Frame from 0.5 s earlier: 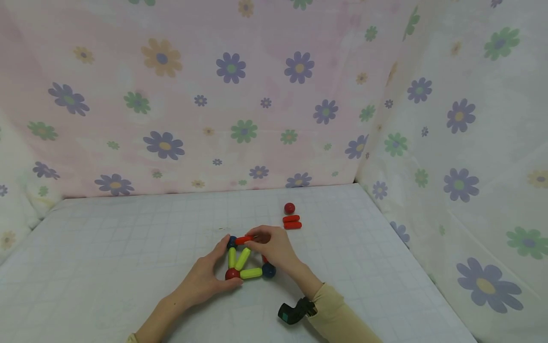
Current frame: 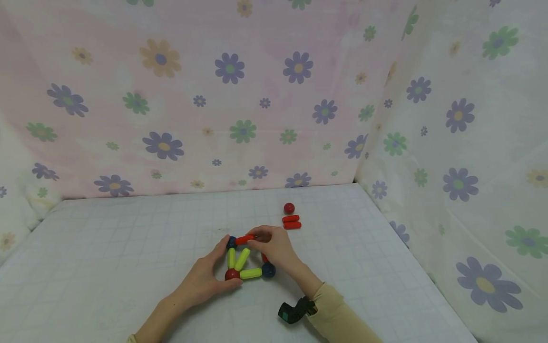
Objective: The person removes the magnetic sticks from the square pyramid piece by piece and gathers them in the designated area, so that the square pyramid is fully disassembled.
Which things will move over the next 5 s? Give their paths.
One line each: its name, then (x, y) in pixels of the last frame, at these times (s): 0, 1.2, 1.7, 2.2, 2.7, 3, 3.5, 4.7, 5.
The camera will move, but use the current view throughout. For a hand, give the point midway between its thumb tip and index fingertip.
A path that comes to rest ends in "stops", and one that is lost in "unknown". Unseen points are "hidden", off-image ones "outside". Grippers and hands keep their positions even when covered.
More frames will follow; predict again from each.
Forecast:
red magnetic stick: (245, 239) (247, 239) (258, 238) (271, 235) (280, 232) (287, 231) (293, 230) (298, 232) (297, 231)
right hand: (251, 240) (255, 238) (266, 239) (280, 236) (290, 232) (296, 231) (303, 230) (308, 231) (309, 231)

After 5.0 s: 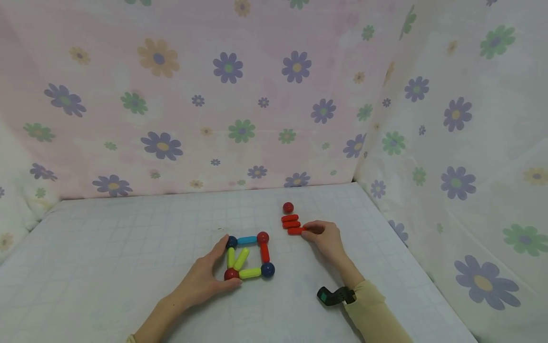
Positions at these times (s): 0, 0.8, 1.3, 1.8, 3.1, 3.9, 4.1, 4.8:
right hand: (308, 230) (308, 230) (308, 230) (310, 224) (255, 242) (244, 257) (242, 261) (242, 266)

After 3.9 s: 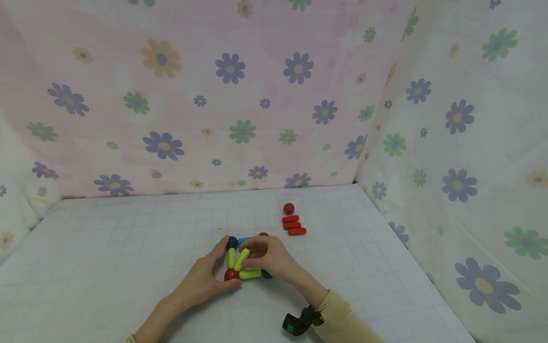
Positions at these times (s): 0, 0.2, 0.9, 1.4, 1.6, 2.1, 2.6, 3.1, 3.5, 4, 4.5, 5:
yellow magnetic stick: (242, 259) (242, 259) (244, 261) (244, 262) (245, 263) (246, 263) (245, 264) (247, 260) (262, 250) (281, 244) (287, 240) (291, 238)
right hand: (245, 258) (242, 261) (242, 267) (241, 271) (241, 272) (242, 273) (242, 272) (243, 268) (257, 257) (278, 247) (289, 241) (294, 238)

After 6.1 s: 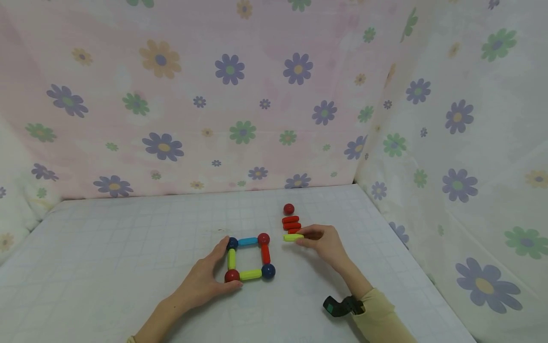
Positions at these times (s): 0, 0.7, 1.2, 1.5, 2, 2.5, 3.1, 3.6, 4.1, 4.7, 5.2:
right hand: (302, 239) (307, 240) (308, 240) (308, 240) (294, 225) (268, 230) (263, 239) (262, 240) (261, 241) (266, 239) (266, 240)

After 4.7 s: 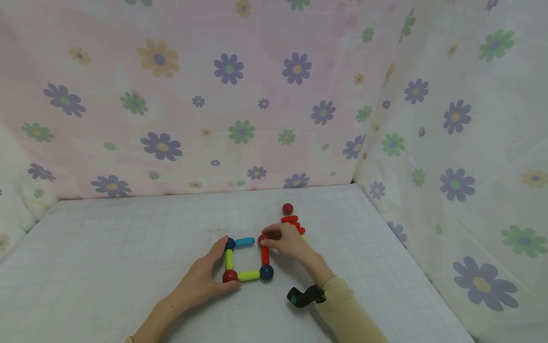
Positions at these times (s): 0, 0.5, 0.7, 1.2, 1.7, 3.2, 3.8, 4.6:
red magnetic ball: (264, 239) (263, 239) (262, 238) (262, 237) (263, 233) (261, 212) stops
right hand: (265, 238) (265, 240) (265, 238) (265, 238) (266, 233) (265, 212) stops

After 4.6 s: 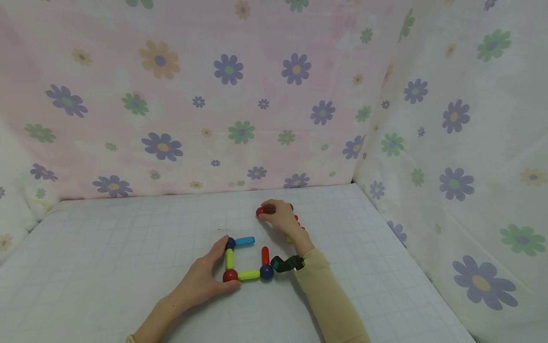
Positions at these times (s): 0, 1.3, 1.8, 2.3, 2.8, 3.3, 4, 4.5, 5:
red magnetic stick: (265, 255) (265, 255) (265, 255) (265, 255) (265, 255) (268, 255) (272, 257) (280, 251) (290, 249)
right hand: (265, 211) (276, 240) (272, 251) (270, 253) (269, 255) (271, 254) (279, 257) (289, 251) (299, 249)

